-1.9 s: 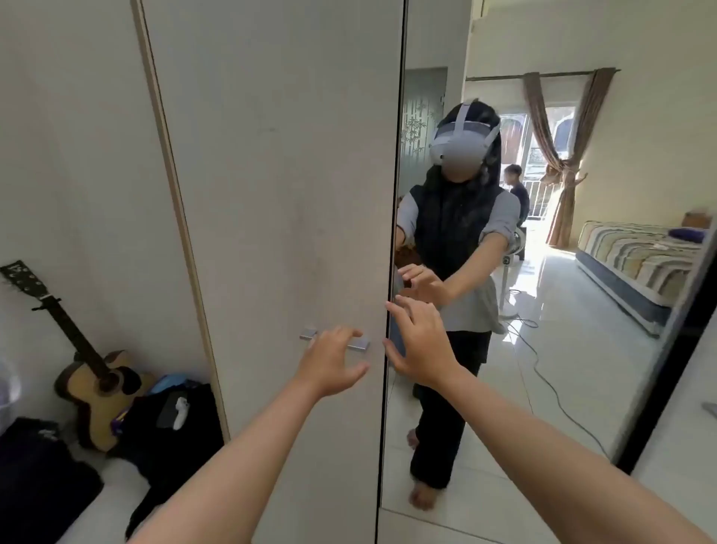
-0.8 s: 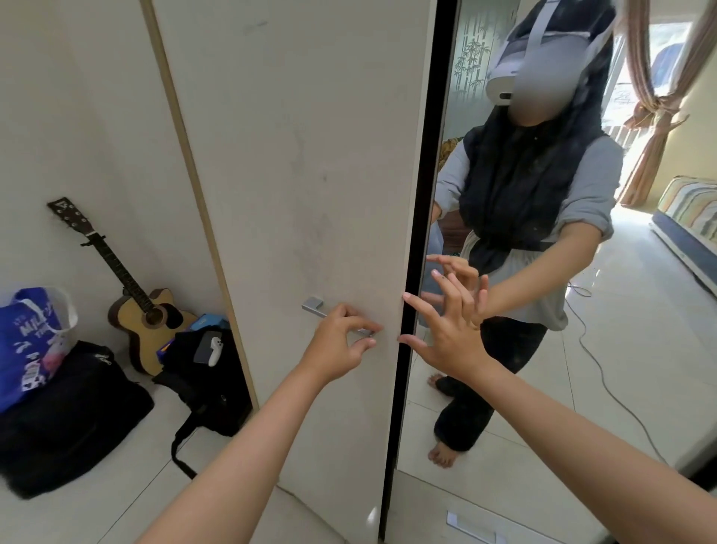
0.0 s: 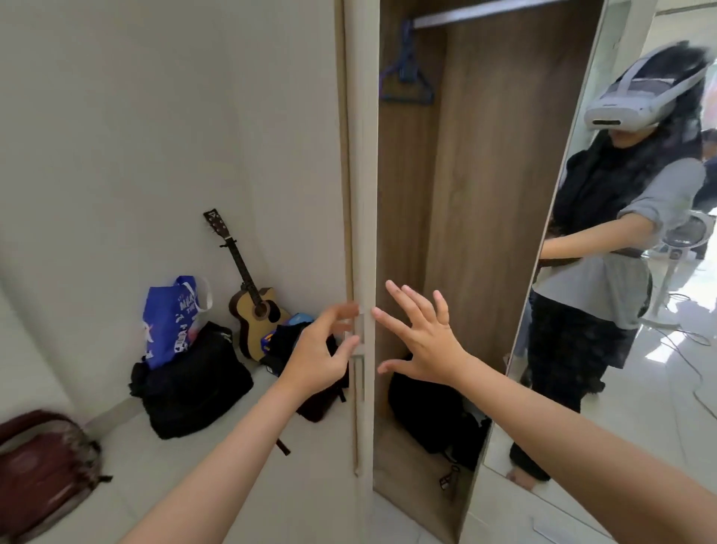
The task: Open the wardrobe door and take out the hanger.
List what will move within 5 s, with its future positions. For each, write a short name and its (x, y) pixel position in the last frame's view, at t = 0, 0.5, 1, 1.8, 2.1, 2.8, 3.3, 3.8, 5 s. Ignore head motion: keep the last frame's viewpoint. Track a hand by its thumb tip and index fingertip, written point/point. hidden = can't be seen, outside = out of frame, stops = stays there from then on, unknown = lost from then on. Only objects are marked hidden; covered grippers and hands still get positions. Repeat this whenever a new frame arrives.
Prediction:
white wardrobe door: (363, 247) (297, 215) (272, 193) (255, 181) (209, 24) stops
blue plastic hanger: (406, 83) (406, 83) (406, 83) (406, 83) (406, 83) (406, 83) (404, 80) (411, 68) (273, 89)
left hand: (360, 337)/(362, 308) (245, 289)/(239, 243) (222, 261)/(193, 204) (234, 247)/(196, 187) (301, 197)/(275, 146) (388, 101)/(386, 59) (376, 87)/(384, 68) (375, 81)/(381, 63) (159, 193)/(62, 30)
right hand: (375, 366)/(373, 300) (258, 299)/(247, 232) (245, 273)/(222, 212) (243, 242)/(233, 189) (301, 186)/(305, 148) (388, 103)/(400, 61) (386, 101)/(391, 58) (389, 94)/(396, 45) (173, 210)/(109, 40)

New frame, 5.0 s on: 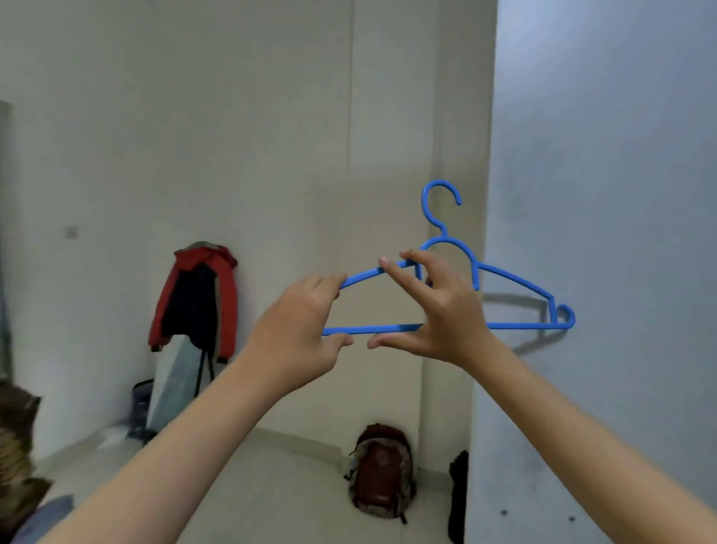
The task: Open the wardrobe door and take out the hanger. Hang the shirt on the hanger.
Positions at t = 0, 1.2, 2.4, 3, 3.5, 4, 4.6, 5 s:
blue plastic hanger: (446, 286) outside outside outside outside outside outside outside
brown batik shirt: (17, 460) (17, 460) outside outside outside outside outside outside
left hand: (357, 330)/(349, 266) outside outside outside outside outside outside outside
right hand: (366, 340)/(384, 260) outside outside/(11, 347) outside/(2, 357) outside/(12, 348) outside outside/(9, 353) outside/(16, 347)

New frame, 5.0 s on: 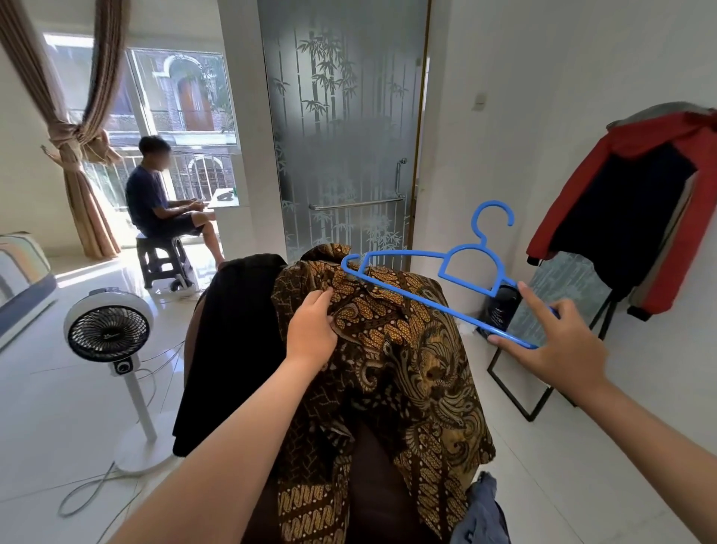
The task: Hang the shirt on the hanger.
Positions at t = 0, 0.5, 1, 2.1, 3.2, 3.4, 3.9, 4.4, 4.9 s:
blue plastic hanger: (465, 289) (447, 291) (483, 284) (462, 292) (377, 261) (396, 246) (554, 184) (530, 326) outside
brown batik shirt: (381, 370) (376, 381) (383, 373) (385, 374) (367, 411) (386, 417) (425, 477) outside hidden
left hand: (327, 315)/(328, 284) (332, 328)/(317, 309) (338, 257)/(331, 260) (334, 300)/(338, 274) (314, 286)/(324, 216) (332, 268)/(348, 180) (471, 269)/(505, 140) (488, 247)/(561, 197) unknown
right hand: (492, 340)/(513, 294) (473, 341)/(492, 297) (509, 336)/(531, 292) (493, 342)/(512, 295) (425, 317)/(440, 238) (447, 310)/(469, 220) (563, 297)/(633, 186) (603, 452)/(681, 266) unknown

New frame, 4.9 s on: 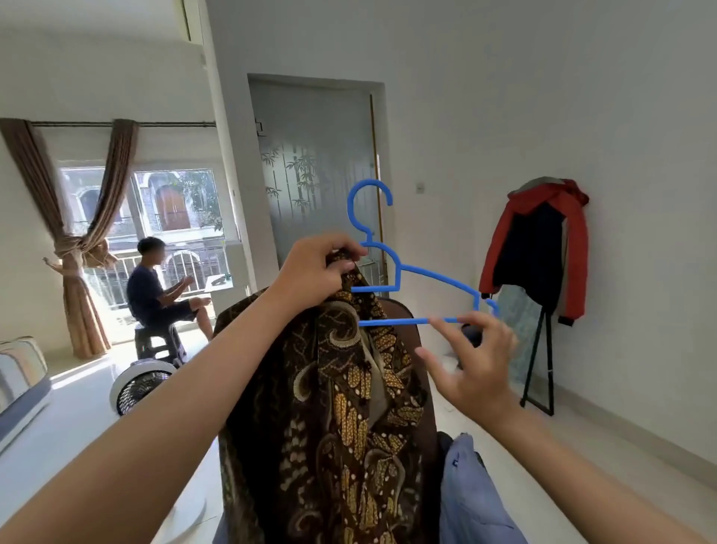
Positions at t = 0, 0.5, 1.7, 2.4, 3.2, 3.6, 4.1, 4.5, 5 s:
blue plastic hanger: (370, 288) (346, 285) (346, 272) (334, 304) (299, 309) (310, 311) (330, 295) (334, 288) (344, 275)
brown batik shirt: (327, 409) (308, 423) (361, 400) (277, 428) (285, 440) (317, 438) (332, 428) (347, 419) (359, 405)
left hand: (349, 263)/(367, 253) (318, 252)/(336, 245) (312, 248)/(333, 243) (302, 266)/(321, 267) (265, 274)/(279, 274) (269, 284)/(292, 278) (290, 269)/(312, 261) (295, 259)/(315, 256) (305, 246)/(324, 244)
right hand: (419, 345)/(436, 311) (413, 378)/(413, 362) (550, 308)/(524, 291) (447, 316)/(433, 309) (407, 378)/(399, 365) (448, 320)/(437, 314) (457, 310)/(447, 300) (476, 312)/(455, 291) (498, 316)/(478, 297)

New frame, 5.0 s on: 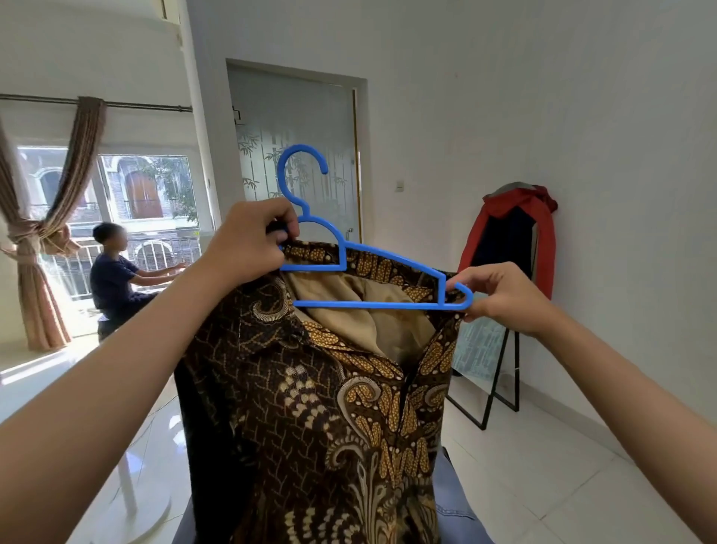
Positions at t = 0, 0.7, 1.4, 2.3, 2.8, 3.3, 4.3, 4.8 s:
blue plastic hanger: (313, 268) (329, 288) (356, 311) (351, 293) (353, 306) (332, 277) (326, 289) (322, 295)
brown batik shirt: (323, 398) (331, 416) (366, 434) (338, 433) (339, 438) (327, 419) (328, 419) (323, 429)
left hand: (274, 238)/(293, 236) (299, 265)/(315, 254) (327, 267)/(340, 253) (252, 277)/(261, 273) (266, 294)/(277, 287) (232, 276)/(240, 269) (238, 287)/(247, 282) (233, 290)/(240, 286)
right hand: (462, 313)/(443, 294) (423, 349)/(406, 325) (368, 278)/(376, 275) (412, 297)/(415, 286) (369, 311)/(375, 301) (443, 289)/(445, 277) (428, 307)/(432, 311) (448, 314)/(446, 300)

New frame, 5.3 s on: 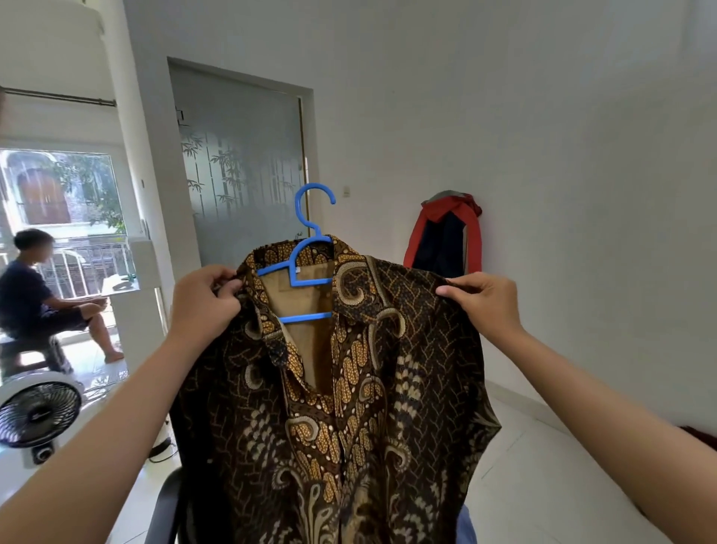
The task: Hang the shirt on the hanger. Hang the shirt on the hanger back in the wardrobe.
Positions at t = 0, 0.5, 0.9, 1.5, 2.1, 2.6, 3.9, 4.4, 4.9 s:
blue plastic hanger: (314, 283) (385, 284) (446, 345) (521, 358) (669, 326) outside hidden hidden hidden
brown batik shirt: (334, 404) (392, 455) (444, 535) outside (687, 520) outside hidden hidden hidden
left hand: (232, 283)/(238, 279) (288, 291)/(293, 283) (331, 323)/(343, 323) (419, 330)/(428, 321) (525, 308)/(558, 269) outside unknown
right hand: (438, 289)/(443, 280) (530, 361)/(531, 361) (581, 363)/(577, 332) (659, 381)/(637, 342) outside unknown

